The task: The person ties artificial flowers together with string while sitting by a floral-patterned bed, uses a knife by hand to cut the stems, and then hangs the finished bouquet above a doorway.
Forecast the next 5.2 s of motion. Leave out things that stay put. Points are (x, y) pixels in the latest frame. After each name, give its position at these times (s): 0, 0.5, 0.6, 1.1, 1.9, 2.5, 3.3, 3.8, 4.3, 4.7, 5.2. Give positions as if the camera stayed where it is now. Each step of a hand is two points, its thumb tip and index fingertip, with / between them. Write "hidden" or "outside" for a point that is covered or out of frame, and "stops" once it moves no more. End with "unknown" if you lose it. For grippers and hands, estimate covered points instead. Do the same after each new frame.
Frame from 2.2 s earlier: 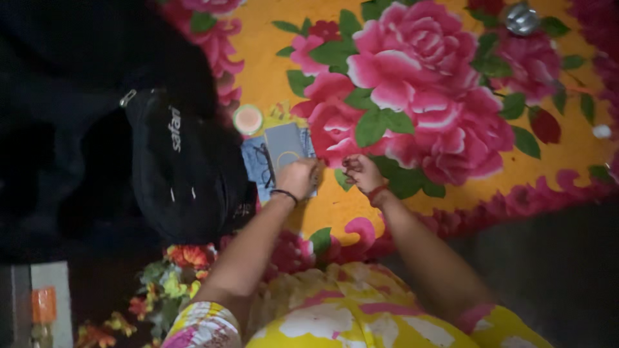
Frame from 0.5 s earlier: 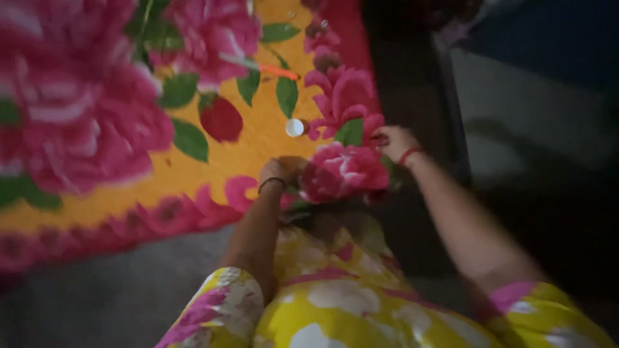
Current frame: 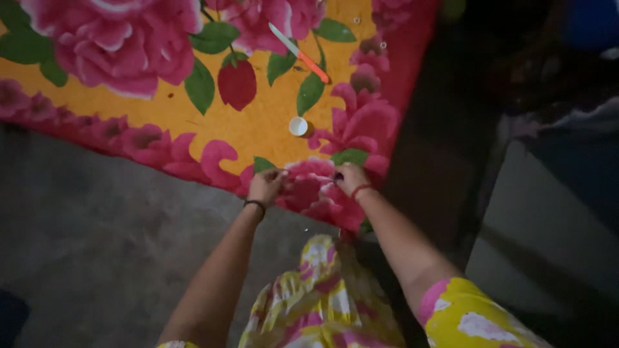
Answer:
pearl hair clip: hidden outside outside outside outside outside outside (321, 1) outside outside outside
tiny flower-shaped bead ring: (356, 20) (356, 20) (356, 20) (356, 20) (356, 20) (348, 5) outside hidden hidden hidden hidden
tiny flower-shaped bead ring: (383, 45) (383, 45) (383, 45) (383, 45) (383, 45) (383, 45) (383, 45) (383, 45) outside hidden hidden
left hand: (285, 170)/(286, 171) (361, 96)/(342, 94) (372, 83)/(355, 84) (357, 53)/(345, 54) (368, 46)/(352, 45) (364, 42)/(361, 46) outside (385, 47)/(380, 33) outside outside (323, 55)/(318, 56)
right hand: (336, 176)/(335, 171) (365, 101)/(359, 100) (386, 85)/(380, 83) (400, 12)/(394, 9) (363, 25)/(350, 25) (351, 12)/(346, 9) outside (335, 1)/outside outside outside (330, 35)/(321, 34)

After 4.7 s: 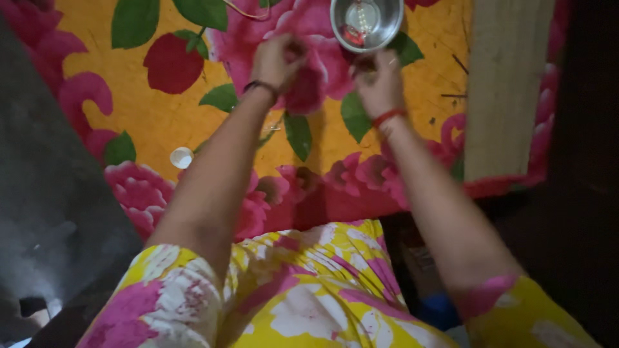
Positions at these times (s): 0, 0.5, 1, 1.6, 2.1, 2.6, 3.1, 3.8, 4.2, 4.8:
orange-handled knife: (253, 110) (253, 110) (253, 110) (253, 110) (260, 99) (274, 108) (255, 105) (315, 112) (299, 123) (396, 111)
small white cap: (181, 158) (181, 158) (181, 158) (181, 158) (181, 158) (181, 158) (181, 158) (190, 158) (230, 152) (368, 135)
left hand: (305, 55)/(305, 46) (276, 132)/(273, 127) (180, 130)/(168, 124) (124, 149)/(113, 158) (267, 124)/(252, 111) (286, 128)/(281, 118) (254, 107)/(268, 105) (210, 172)/(186, 139) (245, 163)/(231, 134) (349, 146)/(337, 122)
right hand: (356, 74)/(364, 59) (298, 130)/(296, 118) (259, 111)/(253, 90) (201, 125)/(200, 123) (342, 83)/(348, 60) (321, 106)/(319, 100) (282, 136)/(282, 131) (333, 147)/(333, 139) (298, 153)/(296, 149) (380, 140)/(381, 139)

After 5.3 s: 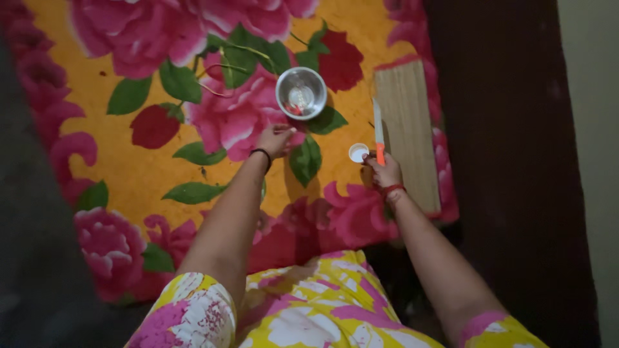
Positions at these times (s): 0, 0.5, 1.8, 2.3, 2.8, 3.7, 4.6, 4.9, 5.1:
orange-handled knife: (379, 137) (336, 78) (365, 95) (309, 93) (145, 184) (130, 231) (301, 206) (252, 203) (186, 209)
small steel bowl: (301, 93) (303, 97) (327, 121) (270, 135) (121, 229) (99, 274) (265, 182) (187, 215) (135, 238)
small white cap: (359, 153) (316, 101) (333, 120) (278, 131) (130, 222) (108, 270) (273, 179) (195, 211) (142, 234)
yellow string: (232, 68) (232, 68) (242, 96) (221, 128) (94, 193) hidden hidden hidden hidden
pearl hair clip: (299, 99) (302, 101) (321, 127) (266, 141) (124, 230) (101, 271) (260, 184) (187, 215) (138, 236)
left hand: (294, 130)/(289, 129) (268, 117)/(266, 116) (235, 122)/(234, 115) (212, 148)/(211, 143) (92, 216)/(91, 210) (34, 262)/(97, 234) (221, 171)/(251, 157) (144, 199)/(180, 178) (91, 228)/(127, 201)
right hand: (366, 155)/(369, 156) (324, 105)/(332, 102) (345, 124)/(348, 119) (296, 127)/(298, 116) (154, 211)/(152, 194) (141, 252)/(141, 235) (321, 217)/(322, 203) (240, 213)/(250, 198) (181, 222)/(193, 211)

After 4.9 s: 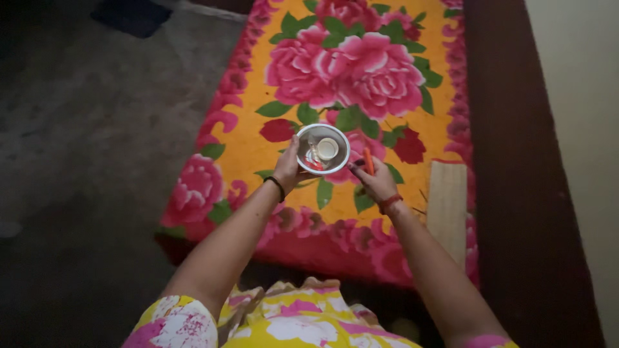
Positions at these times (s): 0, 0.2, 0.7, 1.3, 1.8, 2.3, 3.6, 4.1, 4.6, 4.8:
orange-handled knife: (368, 155) (328, 144) (199, 88) (177, 48) (201, 7) outside outside outside outside (245, 9)
small steel bowl: (322, 149) (281, 149) (159, 111) (131, 55) (153, 1) outside outside outside stops
small white cap: (328, 149) (288, 149) (168, 113) (140, 59) (161, 8) outside outside outside stops
pearl hair clip: (314, 155) (278, 154) (164, 119) (139, 66) (166, 16) hidden hidden hidden hidden hidden
left hand: (293, 137)/(310, 142) (256, 136)/(274, 139) (140, 108)/(160, 116) (111, 67)/(124, 70) (145, 9)/(156, 15) outside outside outside outside outside/(287, 4)
right hand: (352, 163)/(356, 163) (310, 155)/(314, 159) (185, 113)/(180, 112) (164, 68)/(161, 69) (184, 21)/(181, 20) outside outside outside outside (228, 5)/(230, 13)

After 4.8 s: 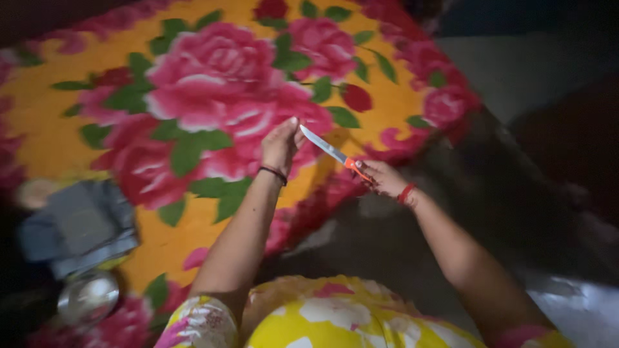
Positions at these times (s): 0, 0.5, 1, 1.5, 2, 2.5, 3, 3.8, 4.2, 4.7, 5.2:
orange-handled knife: (340, 158) (480, 122) (542, 24) outside outside outside outside (315, 33) (286, 25) (250, 20) (251, 40)
left hand: (293, 120)/(297, 119) (478, 90)/(474, 99) outside outside outside outside outside (351, 43)/(353, 63) (332, 37)/(326, 57) (305, 51)/(293, 65) (303, 55)/(291, 67)
right hand: (361, 165)/(354, 175) (502, 138)/(490, 139) (565, 36)/(555, 43) outside outside outside outside (325, 18)/(324, 21) (297, 12)/(296, 15) (270, 19)/(259, 14) (267, 32)/(254, 36)

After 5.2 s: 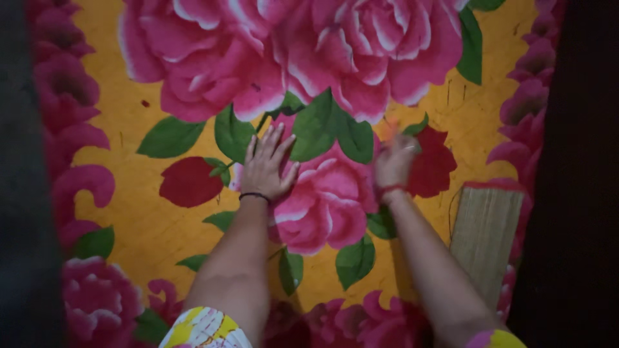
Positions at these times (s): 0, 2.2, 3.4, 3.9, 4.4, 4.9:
orange-handled knife: (390, 126) (339, 10) (339, 10) (339, 10) (339, 10) hidden
left hand: (297, 164)/(292, 134) (291, 159)/(280, 128) outside outside (137, 296)/(107, 284) (153, 229)/(145, 221)
right hand: (385, 153)/(387, 126) outside (257, 344)/(249, 307) outside (231, 277)/(231, 261) (228, 214)/(231, 209)

